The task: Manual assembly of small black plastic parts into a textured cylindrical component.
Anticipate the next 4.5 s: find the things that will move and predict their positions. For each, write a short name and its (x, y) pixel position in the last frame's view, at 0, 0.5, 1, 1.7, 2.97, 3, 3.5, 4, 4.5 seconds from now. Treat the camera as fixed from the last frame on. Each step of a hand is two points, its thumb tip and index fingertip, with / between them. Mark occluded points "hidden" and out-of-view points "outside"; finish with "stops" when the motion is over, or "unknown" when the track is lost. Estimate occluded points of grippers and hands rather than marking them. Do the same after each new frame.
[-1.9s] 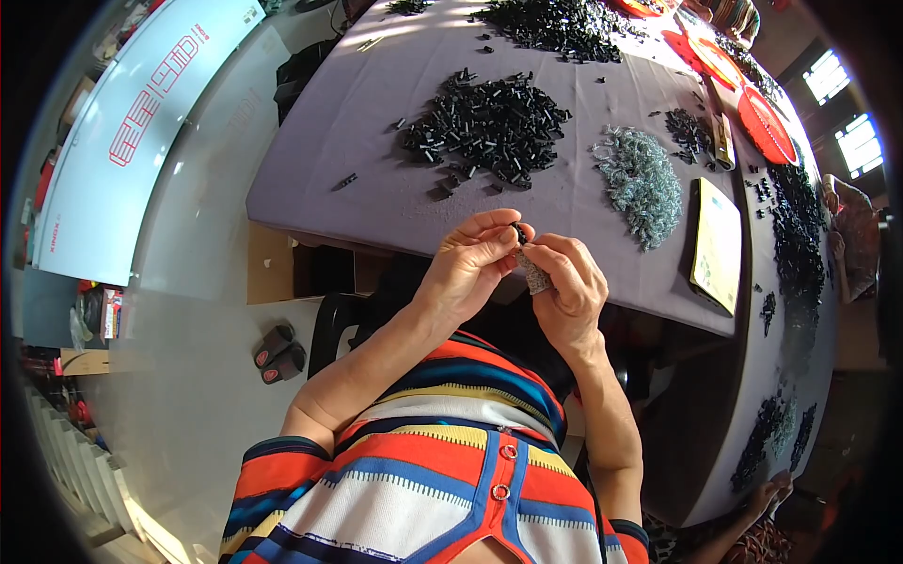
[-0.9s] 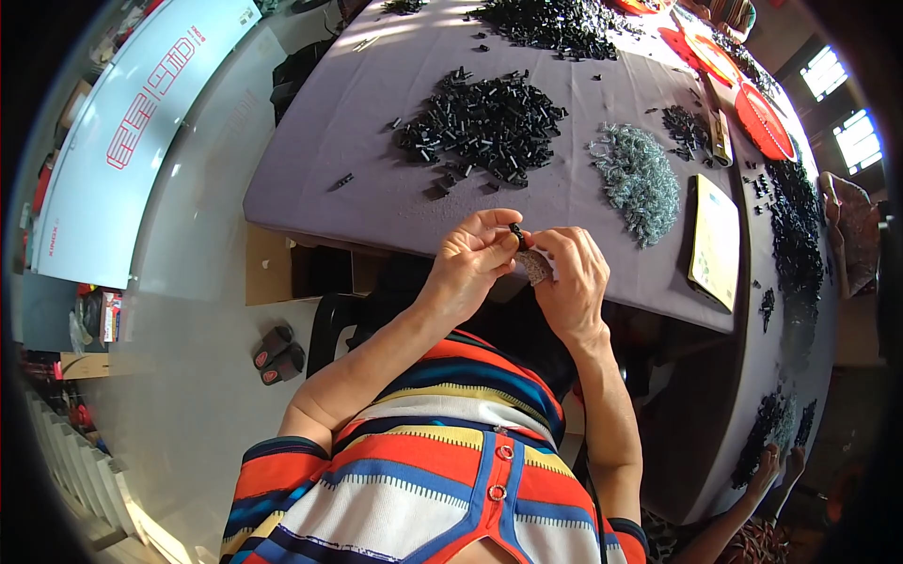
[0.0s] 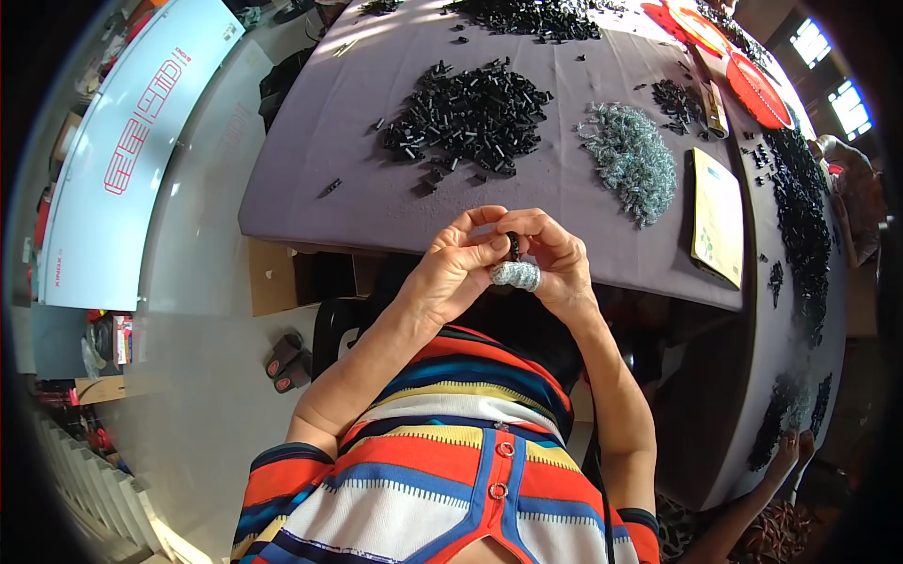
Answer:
small black plastic clip: (514, 247) (512, 245) hidden hidden hidden hidden (331, 187) stops
left hand: (502, 239)/(506, 208) (502, 248)/(504, 210) (408, 197)/(403, 189) (334, 181)/(331, 168) (336, 182)/(333, 169) (337, 182)/(333, 169) (446, 183)/(446, 178) (504, 176)/(507, 177) (515, 175)/(517, 168)
right hand: (493, 278)/(498, 232) (499, 271)/(502, 233) (539, 223)/(546, 195) (626, 218)/(621, 206) (610, 189)/(607, 182) (611, 190)/(607, 182) (600, 191)/(597, 183) (606, 184)/(599, 169) (583, 158)/(581, 151)

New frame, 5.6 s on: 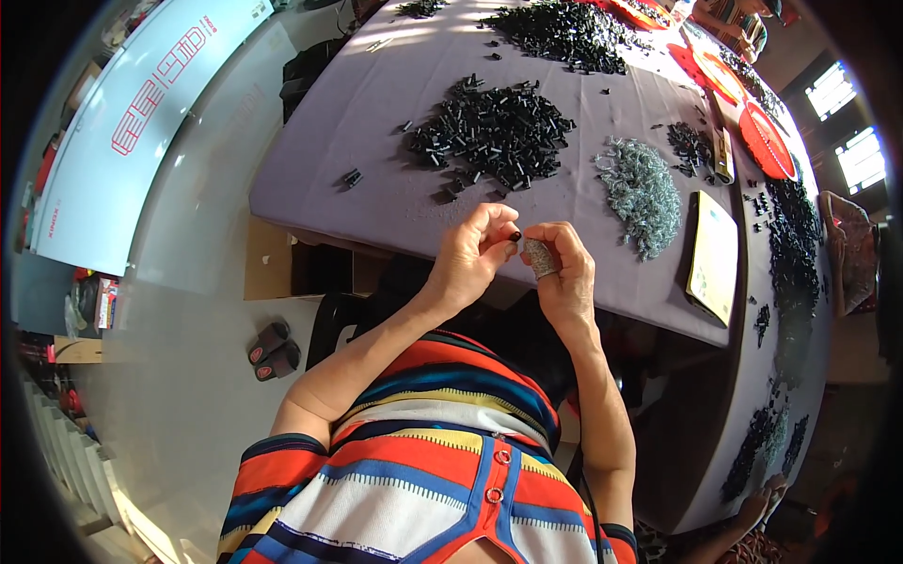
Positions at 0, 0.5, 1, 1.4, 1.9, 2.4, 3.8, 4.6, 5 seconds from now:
small black plastic clip: (515, 237) hidden hidden hidden hidden (506, 243) (501, 225) (487, 222) (504, 229)
left hand: (514, 244)/(515, 219) (495, 260)/(513, 242) (502, 259)/(508, 238) (505, 242)/(507, 239) (508, 241)/(509, 247) (500, 230)/(506, 237) (491, 221)/(491, 221) (475, 214)/(477, 208) (492, 226)/(496, 216)
right hand: (540, 256)/(534, 235) (525, 272)/(513, 256) (522, 272)/(506, 248) (523, 268)/(513, 242) (525, 269)/(518, 252) (526, 261)/(519, 246) (511, 242)/(507, 224) (520, 211)/(516, 199) (515, 247)/(512, 240)

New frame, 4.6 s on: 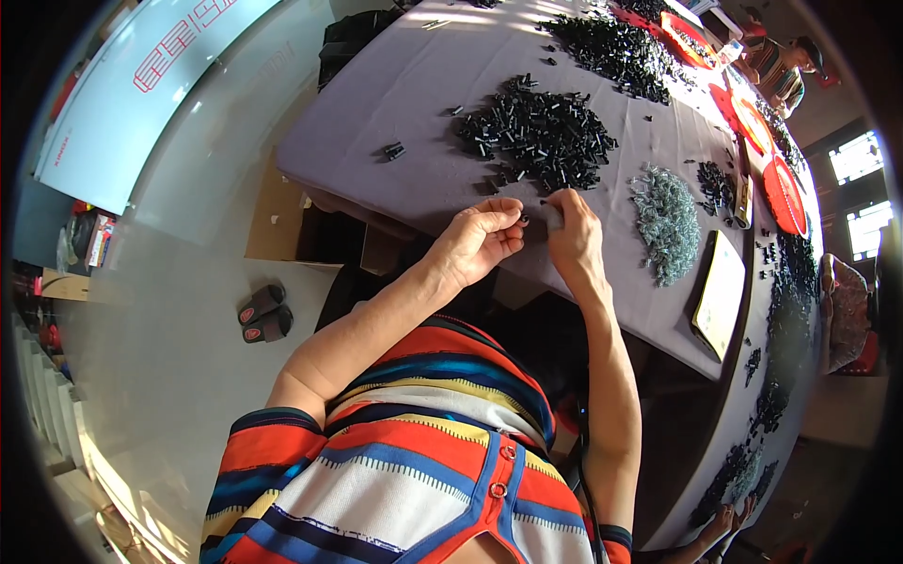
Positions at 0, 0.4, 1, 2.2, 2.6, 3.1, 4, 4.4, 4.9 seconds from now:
small black plastic clip: (523, 221) (540, 231) (541, 235) (537, 237) (544, 256) (550, 258) (549, 256) hidden hidden
left hand: (513, 211)/(516, 205) (528, 225)/(534, 217) (533, 230)/(540, 219) (530, 230)/(535, 218) (541, 248)/(544, 223) (542, 253)/(548, 225) (533, 248)/(536, 224) (405, 159)/(401, 151) (397, 154)/(398, 144)
right hand: (554, 216)/(552, 203) (547, 250)/(545, 244) (550, 251)/(549, 248) (536, 254)/(547, 247) (526, 272)/(540, 240) (533, 275)/(540, 245) (530, 271)/(548, 232) (567, 247)/(567, 235) (619, 255)/(620, 243)

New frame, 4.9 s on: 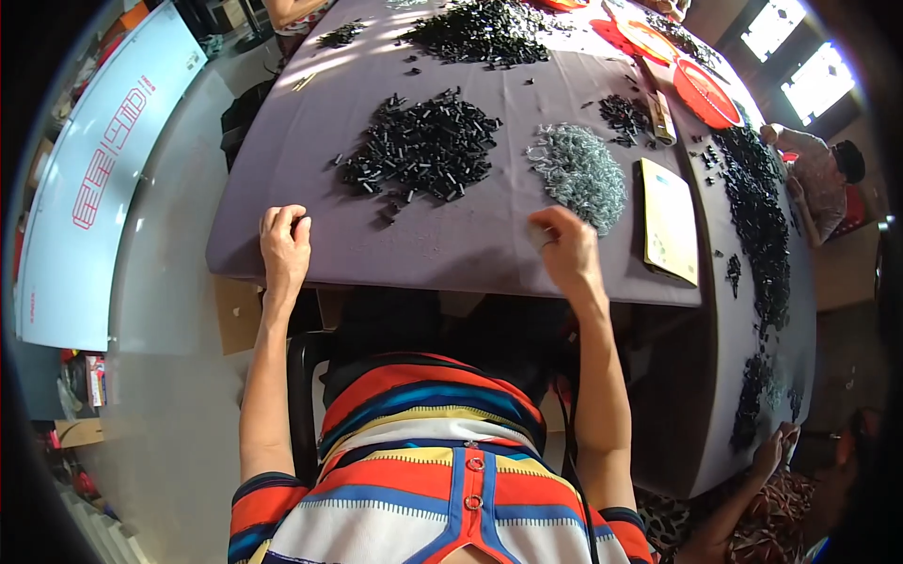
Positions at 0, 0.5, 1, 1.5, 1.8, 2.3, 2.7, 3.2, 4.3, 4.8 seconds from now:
left hand: (303, 222)/(299, 213) (308, 221)/(302, 210) (312, 221)/(302, 213) (313, 220)/(305, 212) (309, 218)/(305, 212) (309, 219)/(302, 209) (364, 223)/(363, 218) (396, 221)/(403, 205) (475, 232)/(481, 226) (474, 252)/(482, 249)
right hand: (537, 229)/(533, 218) (559, 169)/(551, 162) (540, 151)/(538, 151) (533, 152)/(531, 151) (527, 157)/(523, 155) (531, 161)/(522, 153) (518, 214)/(511, 201) (507, 234)/(505, 220) (501, 243)/(492, 230) (482, 267)/(489, 255)

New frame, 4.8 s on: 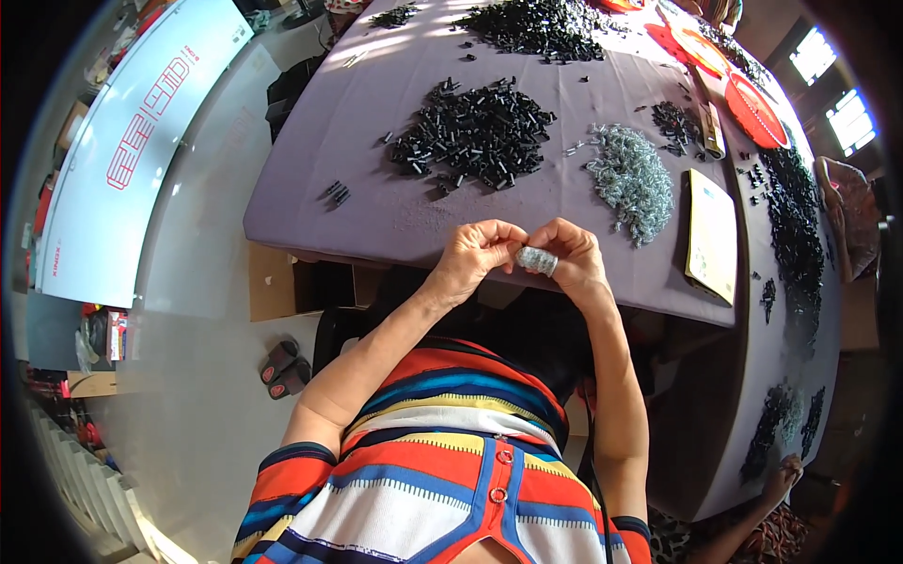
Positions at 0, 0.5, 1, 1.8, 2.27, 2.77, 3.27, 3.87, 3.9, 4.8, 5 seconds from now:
small black plastic clip: (511, 231) (496, 236) (487, 227) stops
left hand: (519, 243)/(526, 241) (490, 228)/(497, 225) (473, 218)/(486, 220) (478, 221)/(487, 225) (476, 221)/(487, 225) (477, 221)/(486, 225) (479, 219)/(484, 218) (480, 226)/(487, 216) stops
right hand: (525, 259)/(533, 248) (532, 237)/(530, 227) (549, 204)/(543, 192) (494, 185)/(500, 179) (507, 190)/(494, 182) (499, 194)/(477, 179) (521, 207)/(516, 195) (505, 254)/(504, 237) stops

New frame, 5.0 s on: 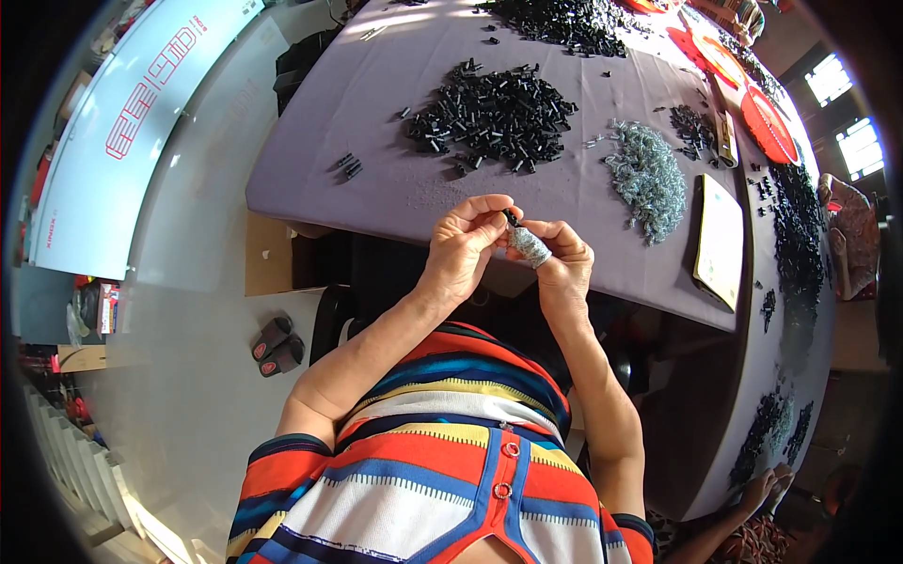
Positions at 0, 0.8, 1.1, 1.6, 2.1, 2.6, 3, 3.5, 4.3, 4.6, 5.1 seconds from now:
small black plastic clip: (509, 217) (510, 219) (512, 221) (511, 218) (514, 233) (522, 240) (527, 240) (535, 243) hidden hidden hidden
left hand: (499, 216)/(507, 201) (503, 221)/(507, 204) (504, 222)/(508, 207) (504, 221)/(509, 203) (508, 227)/(510, 202) (514, 235)/(515, 205) (515, 238)/(511, 206) (514, 239)/(515, 213) (375, 165)/(362, 155) (370, 153)/(351, 146) (355, 150)/(341, 150)
right hand: (520, 237)/(522, 228) (522, 238)/(522, 233) (526, 240)/(524, 233) (518, 234)/(527, 231) (503, 249)/(520, 214) (504, 263)/(512, 224) (510, 262)/(517, 225) (513, 258)/(521, 234) (530, 230)/(529, 213) stops

